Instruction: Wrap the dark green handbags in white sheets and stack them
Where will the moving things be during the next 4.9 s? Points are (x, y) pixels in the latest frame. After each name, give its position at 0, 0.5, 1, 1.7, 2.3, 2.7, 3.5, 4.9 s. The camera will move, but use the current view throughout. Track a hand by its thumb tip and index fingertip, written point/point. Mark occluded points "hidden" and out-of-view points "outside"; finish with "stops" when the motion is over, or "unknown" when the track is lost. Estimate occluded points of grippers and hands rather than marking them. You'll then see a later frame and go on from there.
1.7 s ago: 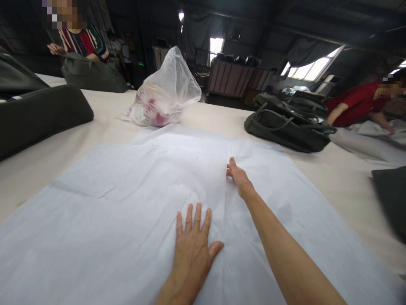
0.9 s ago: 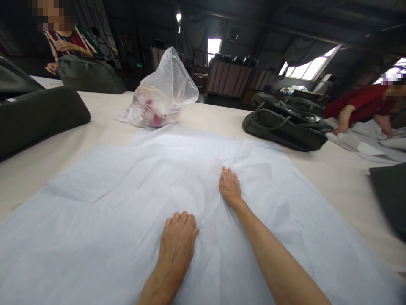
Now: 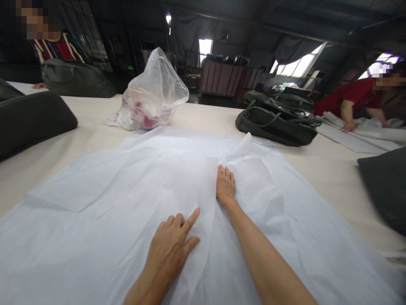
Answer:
left hand: (188, 234)/(196, 211) (192, 238)/(199, 219) (192, 238)/(198, 219) (192, 239)/(198, 219) (195, 237)/(197, 217) (204, 233)/(204, 214) (213, 226)/(210, 195) (214, 227)/(211, 198)
right hand: (219, 177)/(218, 167) (221, 169)/(222, 163) (198, 184)/(202, 172) (195, 185)/(199, 172) (209, 186)/(218, 172) (214, 182)/(224, 174) unknown

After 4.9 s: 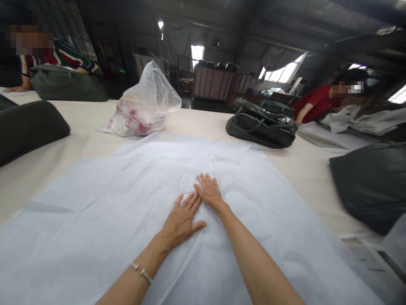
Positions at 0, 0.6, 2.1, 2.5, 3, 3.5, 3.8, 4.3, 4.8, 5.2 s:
piece of clear tape: hidden hidden hidden hidden hidden (325, 249) (183, 176) (197, 181) (201, 180) (201, 180)
right hand: (195, 184)/(197, 176) (345, 279)/(330, 260) unknown

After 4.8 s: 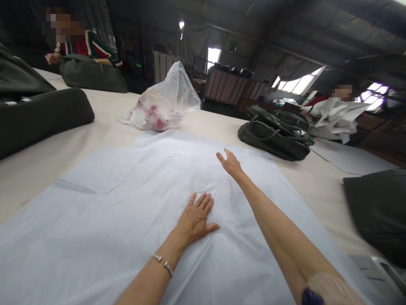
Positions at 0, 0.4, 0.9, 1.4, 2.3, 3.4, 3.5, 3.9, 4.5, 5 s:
large white wrapping sheet: (184, 216) (184, 216) (184, 216) (184, 216) (181, 284) (181, 274) (183, 273) (185, 268) (178, 267) (185, 261)
left hand: (220, 226)/(214, 201) (220, 226)/(215, 201) (216, 195)/(211, 181) unknown
right hand: (217, 155)/(224, 151) (208, 166)/(212, 161) outside/(301, 302) unknown

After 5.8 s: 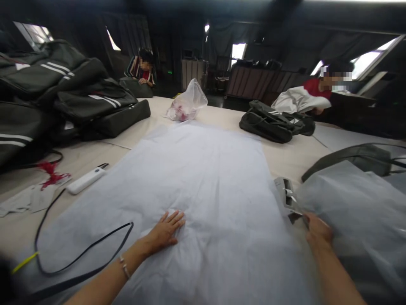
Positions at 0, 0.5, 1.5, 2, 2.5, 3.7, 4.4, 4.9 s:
piece of clear tape: (303, 217) (268, 211) (193, 198) (191, 197) (191, 198) hidden hidden hidden
left hand: (174, 239)/(185, 222) (174, 240)/(186, 223) (174, 240)/(181, 214) (167, 240)/(173, 211) (164, 241)/(172, 213) (165, 240)/(172, 212) (173, 187)/(173, 175) (182, 168)/(182, 159)
right hand: (300, 213)/(297, 216) (267, 211)/(266, 210) (191, 194)/(194, 198) (191, 194)/(194, 198) (191, 194)/(194, 198) (192, 191)/(198, 186) (180, 191)/(185, 178) (193, 163)/(198, 158)

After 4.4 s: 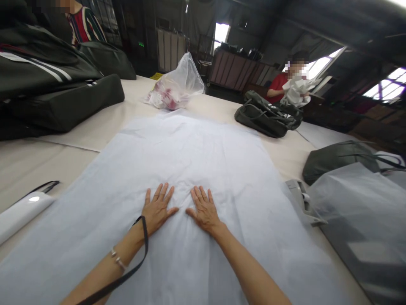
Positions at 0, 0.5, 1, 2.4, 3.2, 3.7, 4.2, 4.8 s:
large white wrapping sheet: (184, 186) (184, 186) (184, 186) (196, 220) (196, 231) (200, 230) (199, 222) (195, 220)
left hand: (177, 206)/(174, 188) (186, 178)/(183, 164) outside outside outside outside outside outside
right hand: (187, 210)/(191, 190) (201, 171)/(204, 162) outside outside outside outside outside (196, 304)/(199, 259)

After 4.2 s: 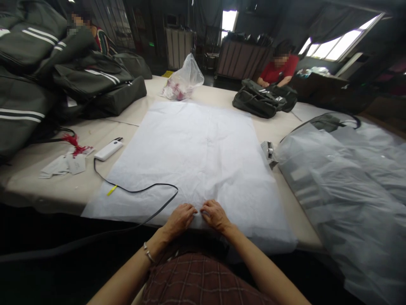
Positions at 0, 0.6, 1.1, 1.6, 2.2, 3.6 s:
right hand: (204, 214)/(200, 211) (191, 183)/(193, 171) (219, 189)/(218, 182) (282, 168)/(279, 169) unknown

